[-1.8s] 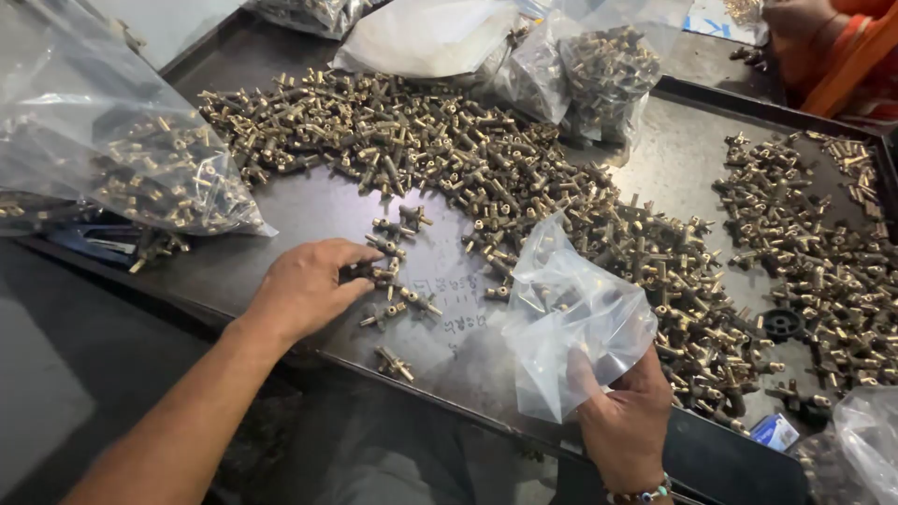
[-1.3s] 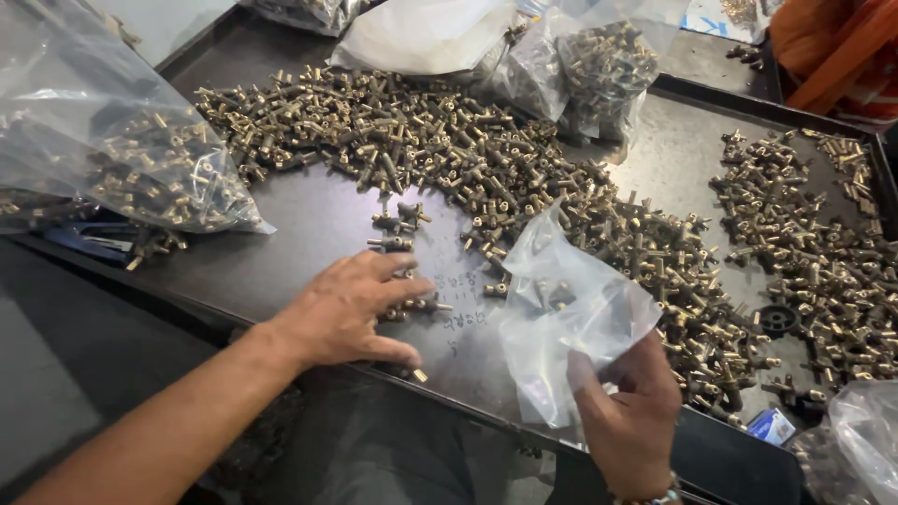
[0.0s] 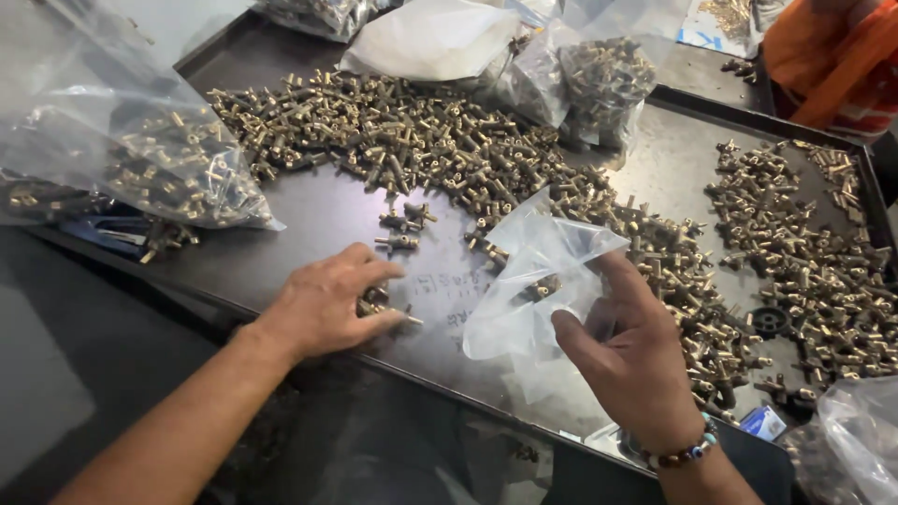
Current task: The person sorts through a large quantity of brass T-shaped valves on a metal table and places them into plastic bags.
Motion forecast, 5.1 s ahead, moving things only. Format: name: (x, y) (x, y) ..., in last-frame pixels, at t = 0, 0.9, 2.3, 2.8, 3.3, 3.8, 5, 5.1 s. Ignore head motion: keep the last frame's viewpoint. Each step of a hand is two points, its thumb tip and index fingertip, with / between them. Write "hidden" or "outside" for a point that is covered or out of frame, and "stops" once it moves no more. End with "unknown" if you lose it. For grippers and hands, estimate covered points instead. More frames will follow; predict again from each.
small clear plastic bag: (540, 288) (531, 286) (607, 222) (597, 235) (600, 240) (606, 244) (588, 246) (584, 246)
handful of brass valves: (376, 302) (341, 262) (604, 248) hidden hidden hidden hidden hidden
handful of brass valves: (404, 227) (404, 227) hidden (417, 221) (410, 259) (425, 268) (446, 279) (461, 283)
left hand: (393, 320)/(390, 284) (337, 225)/(340, 233) (578, 292)/(566, 249) (427, 231)/(418, 190) (379, 272)/(391, 231) (447, 270)/(433, 219) (473, 316)/(449, 240) (476, 309)/(467, 260)
right hand: (558, 321)/(585, 250) (547, 316)/(573, 243) (662, 234)/(686, 121) (667, 241)/(701, 156) (673, 248)/(709, 165) (675, 255)/(707, 173) (650, 263)/(681, 177) (643, 268)/(677, 182)

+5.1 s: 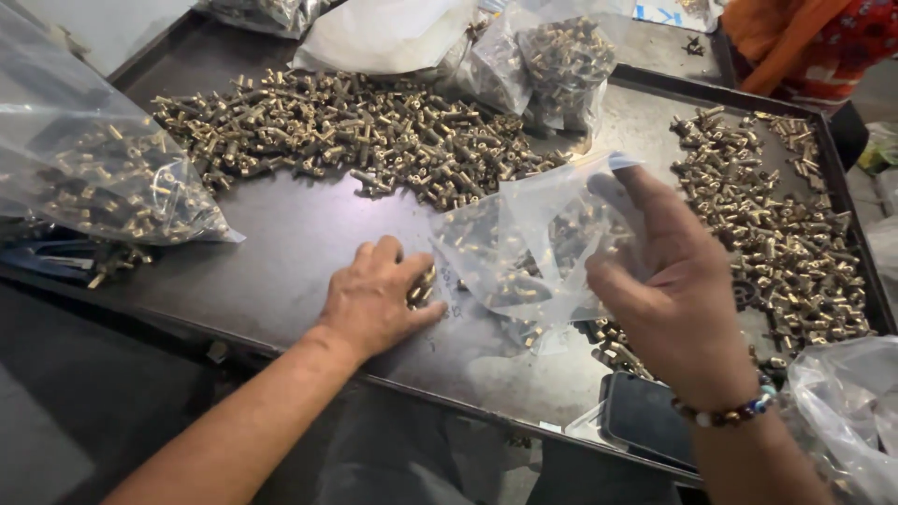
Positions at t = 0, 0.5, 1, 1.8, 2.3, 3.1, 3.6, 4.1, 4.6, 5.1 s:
small clear plastic bag: (536, 241) (499, 251) (523, 229) (537, 247) (537, 253) (540, 263) (537, 261) (532, 262) (532, 261) (519, 260)
handful of brass valves: (420, 286) (354, 255) (508, 238) hidden hidden hidden hidden hidden hidden hidden
handful of brass valves: hidden hidden hidden (301, 144) (331, 271) (374, 307) (379, 301) (369, 304) (362, 308) (406, 298)
left hand: (439, 310)/(426, 261) (388, 269)/(378, 242) (522, 230)/(531, 170) (331, 159)/(298, 129) (301, 275)/(301, 222) (321, 326)/(332, 286) (371, 299)/(373, 283) (363, 322)/(353, 294) (375, 326)/(371, 301) (411, 317)/(422, 272)
right hand: (596, 260)/(625, 169) (551, 275)/(561, 170) (543, 258)/(558, 156) (578, 271)/(615, 195) (587, 268)/(615, 184) (585, 280)/(613, 196) (584, 281)/(610, 191) (577, 283)/(606, 194) (578, 284)/(606, 193) (569, 284)/(598, 186)

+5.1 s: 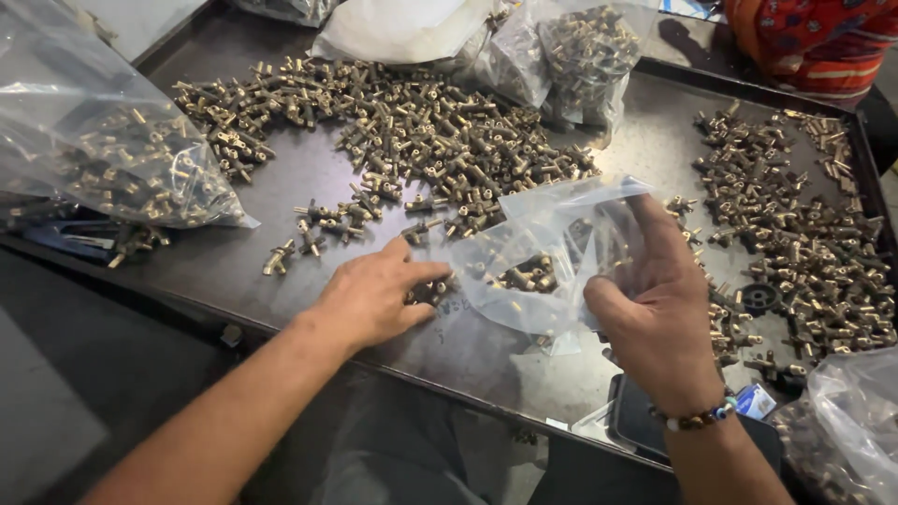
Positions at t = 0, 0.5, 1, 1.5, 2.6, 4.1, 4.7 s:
small clear plastic bag: (544, 258) (536, 261) (545, 242) (537, 257) (530, 265) (511, 265) (500, 266)
handful of brass valves: (425, 292) (413, 280) (520, 262) hidden hidden hidden hidden
handful of brass valves: (317, 230) (317, 230) (317, 230) (332, 214) (334, 293) (366, 287) (359, 283)
left hand: (429, 311)/(442, 267) (433, 304)/(433, 274) (550, 276)/(555, 218) (351, 239)/(340, 183) (289, 293)/(298, 254) (389, 304)/(382, 275) (387, 317)/(384, 287)
right hand: (597, 285)/(632, 184) (582, 291)/(618, 187) (558, 303)/(567, 198) (584, 288)/(613, 194) (566, 294)/(591, 196) (551, 300)/(575, 199) (541, 302)/(561, 201)

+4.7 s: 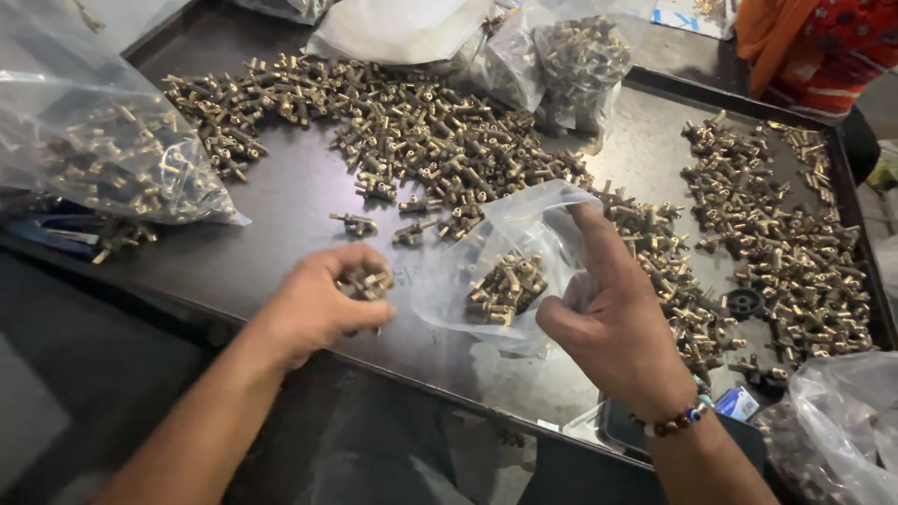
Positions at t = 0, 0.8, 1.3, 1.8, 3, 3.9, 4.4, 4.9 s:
small clear plastic bag: (508, 269) (530, 272) (522, 279) (514, 290) (509, 292) (508, 296) (506, 269) (512, 275)
handful of brass valves: hidden (398, 223) (380, 253) (368, 267) (375, 269) (403, 284) (447, 248) (500, 271)
left hand: (393, 318)/(390, 288) (404, 145)/(391, 116) (397, 268)/(383, 253) (334, 263)/(347, 244) (356, 270)/(372, 244) (415, 298)/(406, 277) (483, 256)/(484, 240) (462, 311)/(477, 286)
right hand: (548, 306)/(568, 206) (565, 303)/(597, 221) (555, 317)/(588, 241) (530, 337)/(579, 273) (525, 346)/(570, 283) (536, 345)/(572, 266) (505, 328)/(534, 221) (550, 295)/(551, 206)

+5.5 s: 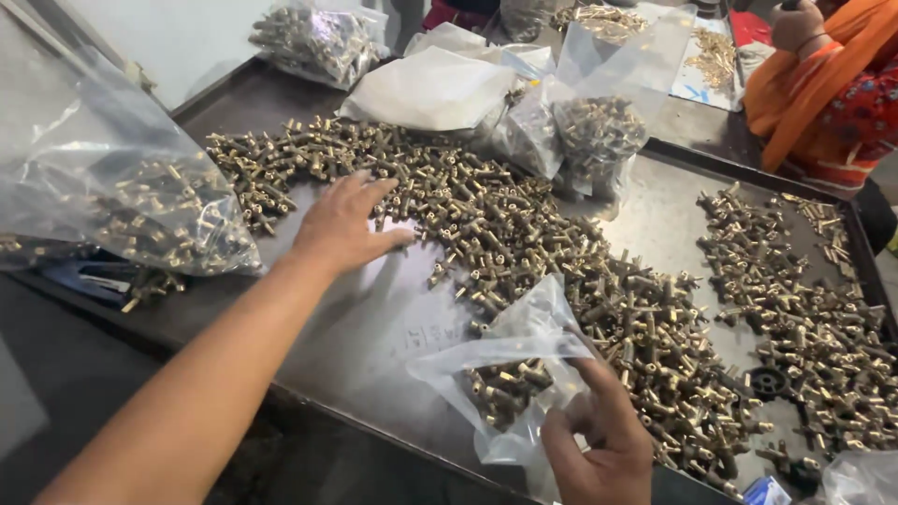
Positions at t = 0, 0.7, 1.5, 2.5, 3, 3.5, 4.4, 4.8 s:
small clear plastic bag: (512, 376) (529, 377) (531, 375) (498, 391) (495, 392) (485, 388) (515, 383) (510, 382)
handful of brass valves: (382, 208) (394, 338) (402, 357) (400, 352) (388, 377) (348, 327) hidden hidden
handful of brass valves: hidden hidden hidden hidden hidden hidden (424, 211) (421, 244)
left hand: (407, 229)/(389, 179) (376, 352)/(389, 257) (448, 284)/(447, 260) (419, 386)/(417, 353) (403, 420)/(407, 366) (383, 359)/(375, 323) (439, 236)/(434, 183) (427, 265)/(428, 235)
right hand: (550, 419)/(578, 354) (560, 430)/(591, 375) (559, 431)/(589, 374) (560, 432)/(554, 345) (552, 430)/(545, 341) (536, 421)/(535, 321) (544, 444)/(553, 383) (540, 441)/(545, 385)

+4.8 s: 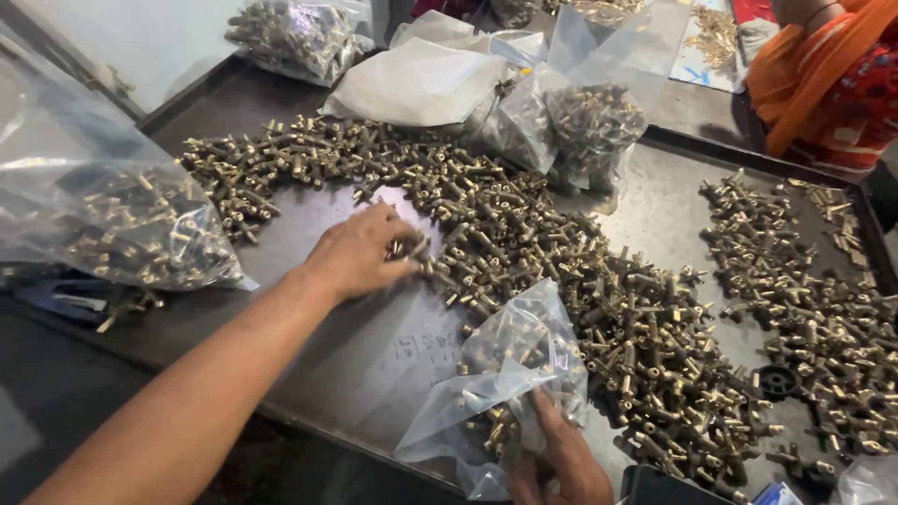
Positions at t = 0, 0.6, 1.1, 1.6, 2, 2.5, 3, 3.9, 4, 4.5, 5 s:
small clear plastic bag: (502, 393) (501, 390) (504, 388) (500, 390) (490, 410) (513, 368) (560, 386) (546, 402) (547, 401) (535, 398) (536, 405)
handful of brass valves: (407, 250) (336, 324) (314, 313) (364, 301) (343, 328) (489, 393) hidden hidden hidden hidden hidden
few brass valves: hidden hidden hidden hidden hidden hidden hidden (485, 308) (473, 330) (465, 331) (347, 274)
left hand: (414, 272)/(414, 240) (311, 345)/(311, 311) (317, 306)/(322, 295) (384, 332)/(374, 288) (344, 349)/(354, 325) (499, 440)/(510, 393) (420, 325)/(412, 258) (471, 342)/(495, 326) (457, 346)/(475, 326) (461, 348)/(474, 325) (370, 264)/(378, 238)
right hand: (536, 454)/(539, 396) (530, 456)/(536, 388) (527, 453)/(536, 387) (526, 452)/(536, 387) (538, 464)/(551, 376) (513, 433)/(535, 312) (650, 387)/(657, 310) (644, 456)/(625, 407) (645, 456)/(627, 405) (629, 452)/(617, 401) (631, 455)/(617, 401)

